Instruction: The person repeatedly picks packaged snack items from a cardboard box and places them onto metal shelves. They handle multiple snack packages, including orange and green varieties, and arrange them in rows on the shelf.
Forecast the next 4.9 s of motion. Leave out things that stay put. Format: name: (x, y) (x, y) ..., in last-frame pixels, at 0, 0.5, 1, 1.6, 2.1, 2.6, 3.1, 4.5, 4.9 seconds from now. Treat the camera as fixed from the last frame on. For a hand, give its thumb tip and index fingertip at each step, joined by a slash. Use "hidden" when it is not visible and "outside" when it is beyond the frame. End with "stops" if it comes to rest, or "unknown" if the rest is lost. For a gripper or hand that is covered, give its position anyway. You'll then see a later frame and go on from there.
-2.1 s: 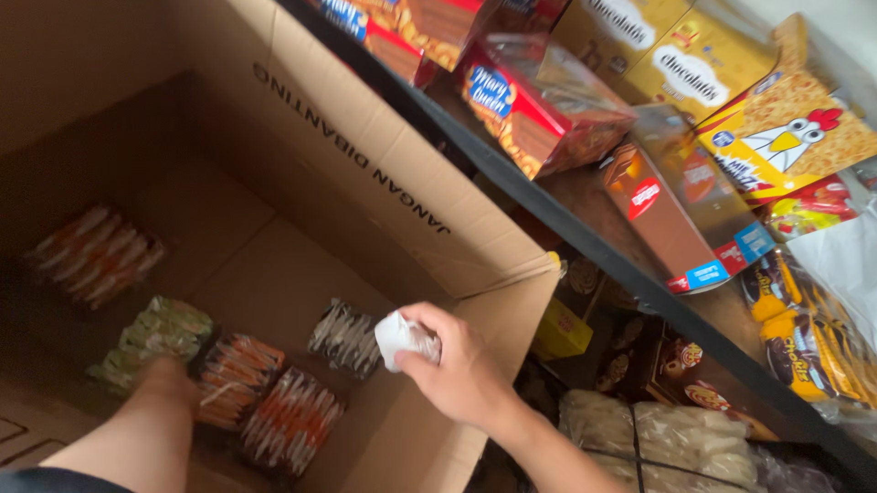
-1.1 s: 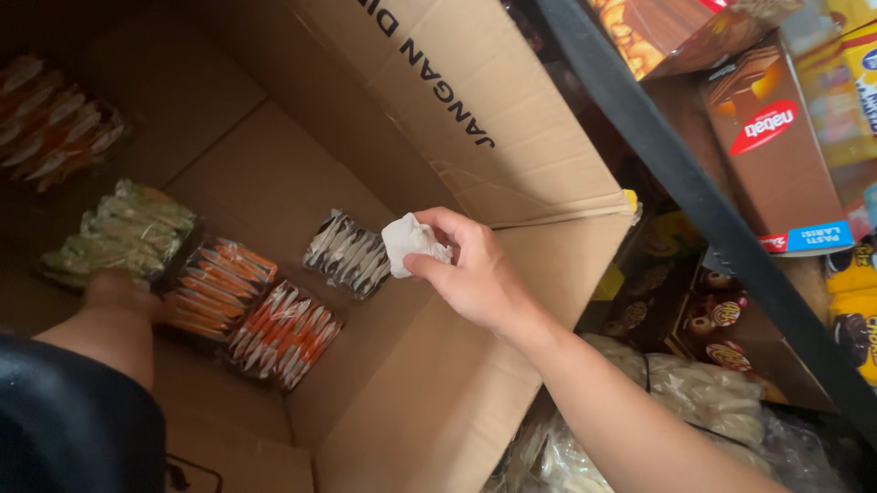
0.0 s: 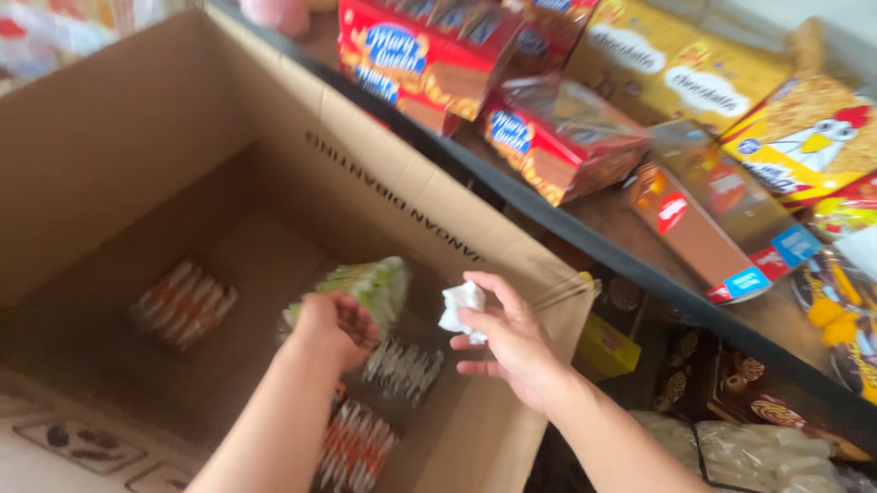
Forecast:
green cracker multipack: (356, 294) (489, 262) (736, 320) outside outside outside outside outside outside
crumpled white tissue: (463, 310) (557, 330) hidden hidden hidden outside outside outside outside
left hand: (344, 296)/(344, 299) (477, 280)/(487, 305) (745, 380)/(729, 433) outside outside outside outside outside outside
right hand: (465, 314)/(469, 289) (640, 268)/(548, 302) (834, 372)/(736, 358) outside outside outside outside outside outside

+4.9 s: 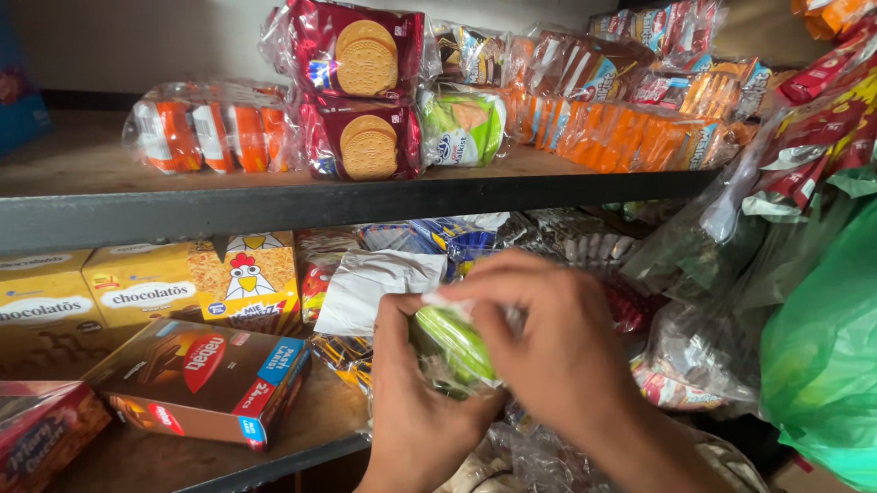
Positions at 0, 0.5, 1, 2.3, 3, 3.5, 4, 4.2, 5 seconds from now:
green cracker multipack: (455, 345) (415, 324) (401, 294) (387, 271) (364, 245) (293, 259) (300, 317) (296, 323) (325, 323)
crumpled white tissue: (445, 300) (437, 274) (395, 305) (427, 226) (373, 260) (357, 337) (463, 259) (452, 278) (411, 354)
left hand: (499, 373)/(437, 307) (454, 355)/(385, 291) (439, 346)/(342, 284) (338, 258)/(302, 229) (292, 241)/(270, 204) (123, 273)/(202, 172) (117, 349)/(233, 236) (126, 367)/(219, 254) (205, 397)/(246, 325)
right hand: (479, 299)/(450, 287) (468, 272)/(439, 255) (439, 308)/(408, 294) (467, 243)/(435, 209) (427, 277)/(384, 256) (415, 354)/(371, 337) (454, 261)/(437, 232) (445, 286)/(425, 270) (426, 350)/(423, 307)

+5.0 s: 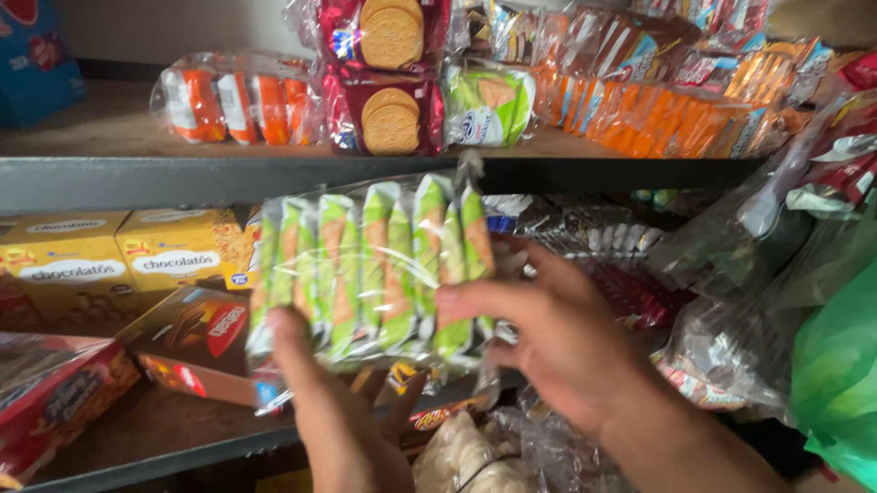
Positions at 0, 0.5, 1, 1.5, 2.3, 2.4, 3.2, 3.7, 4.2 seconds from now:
green cracker multipack: (373, 274) (354, 348) (248, 408) (172, 413) (108, 407) (117, 385) (265, 351) (530, 146) (655, 38)
crumpled white tissue: (447, 301) (418, 348) outside (108, 356) outside outside (364, 254) (669, 164) hidden
left hand: (284, 321)/(305, 273) (239, 368)/(343, 415) (126, 384)/(215, 382) (24, 391)/(152, 342) outside/(83, 345) outside/(85, 359) (208, 298)/(182, 288) (517, 65)/(439, 65) outside
right hand: (458, 302)/(455, 268) (363, 436)/(379, 298) outside (162, 450)/(115, 369) (72, 467)/outside outside (377, 243)/(346, 226) (657, 160)/(624, 145) (738, 42)/(681, 38)

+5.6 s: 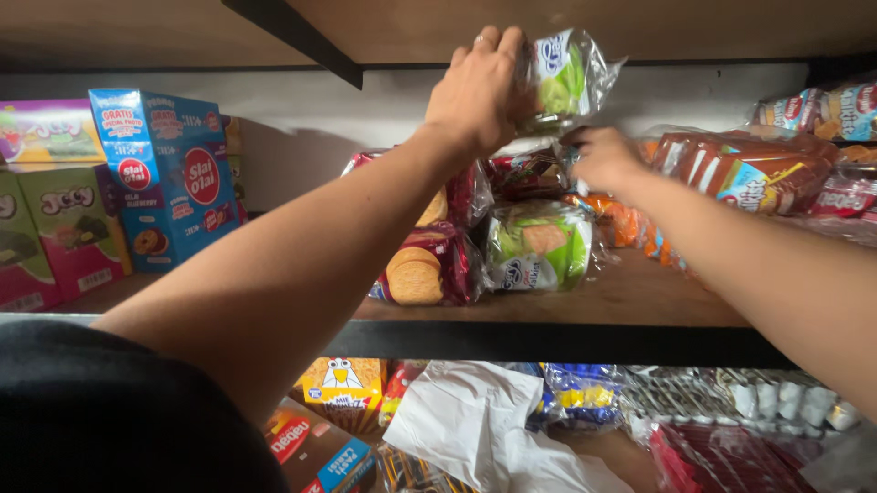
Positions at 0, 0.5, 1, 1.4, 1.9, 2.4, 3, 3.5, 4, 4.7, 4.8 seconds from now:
green cracker multipack: (559, 79) (519, 74) (527, 107) (512, 123) (493, 145) hidden hidden hidden hidden hidden hidden
crumpled white tissue: hidden hidden (567, 193) (587, 174) (561, 197) hidden hidden (582, 331) (557, 339) (171, 474) outside
red and dark brown snack pack: (528, 171) (517, 168) (533, 181) (546, 179) (532, 179) (539, 174) (552, 177) (552, 177) (552, 177) hidden hidden
left hand: (519, 118)/(514, 42) (478, 109)/(475, 35) (504, 121)/(508, 61) (488, 157)/(504, 144) (489, 97)/(482, 103) (544, 240)/(535, 172) (555, 337)/(553, 273) (459, 445)/(454, 324) (415, 456)/(414, 330) outside outside
right hand: (570, 162)/(575, 135) (534, 176)/(514, 146) (553, 197)/(542, 150) (559, 189)/(544, 140) (541, 205)/(531, 150) (560, 228)/(550, 152) (565, 279)/(553, 232) (559, 305)/(544, 282) (548, 301)/(536, 270) (162, 425)/(184, 371) outside/(86, 446)

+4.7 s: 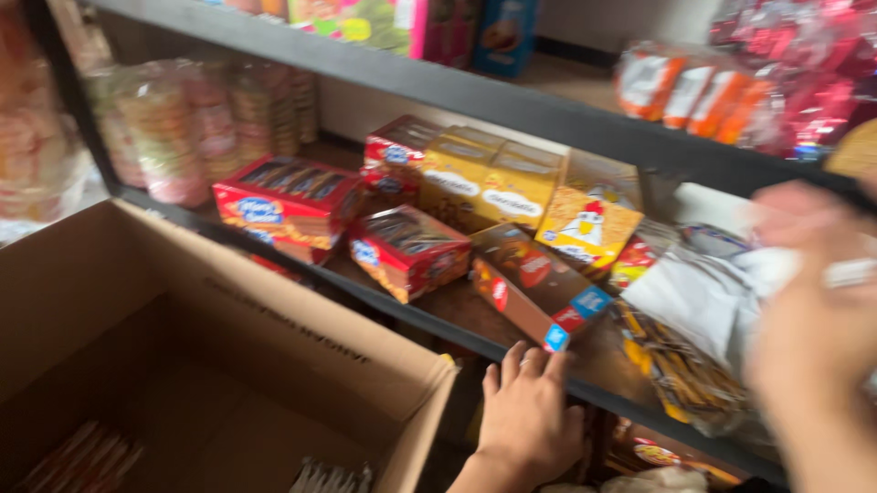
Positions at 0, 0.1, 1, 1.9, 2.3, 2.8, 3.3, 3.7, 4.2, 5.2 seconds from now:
crumpled white tissue: (781, 270) (621, 304) (226, 469) (159, 464) (173, 468) (192, 477) (249, 458) (321, 437) (658, 429) outside
orange and white biscuit multipack: (85, 461) (85, 461) (85, 461) (85, 461) (79, 471) (123, 468) (222, 417) (292, 358) (500, 250) (689, 372)
left hand: (574, 416)/(563, 352) (524, 418)/(513, 365) (159, 456)/(109, 467) (99, 474)/outside (109, 482)/outside (113, 453)/(132, 451) (200, 417)/(221, 398) (278, 402)/(308, 407) (444, 326)/(398, 365) (846, 482)/(817, 397)
right hand: (787, 226)/(851, 185) (632, 257)/(669, 221) (199, 471)/(209, 462) (138, 458)/(145, 455) (152, 463)/(160, 458) (164, 458)/(174, 462) (207, 409)/(255, 413) (273, 376)/(281, 385) (608, 338)/(571, 303) outside

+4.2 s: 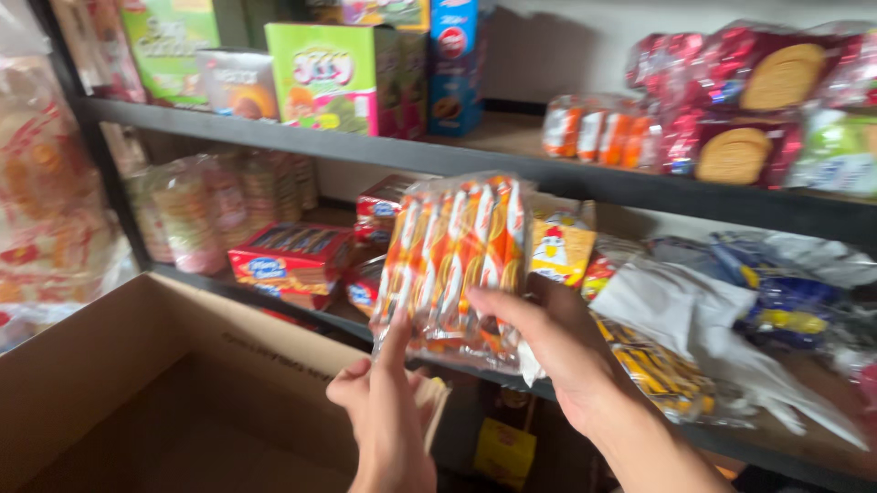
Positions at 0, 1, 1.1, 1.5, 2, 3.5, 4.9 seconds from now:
crumpled white tissue: (532, 359) outside outside hidden hidden hidden hidden
orange and white biscuit multipack: (452, 267) (640, 354) (620, 369) (607, 392) (793, 389) (572, 39) (568, 75)
left hand: (398, 320)/(374, 361) (617, 357)/(628, 320) (595, 369)/(611, 341) (576, 378)/(603, 362) (646, 321)/(674, 352) (540, 100)/(511, 103) (550, 124)/(509, 121)
right hand: (481, 296)/(474, 285) outside outside (604, 454)/(607, 429) outside (596, 74)/outside (579, 86)/(581, 47)

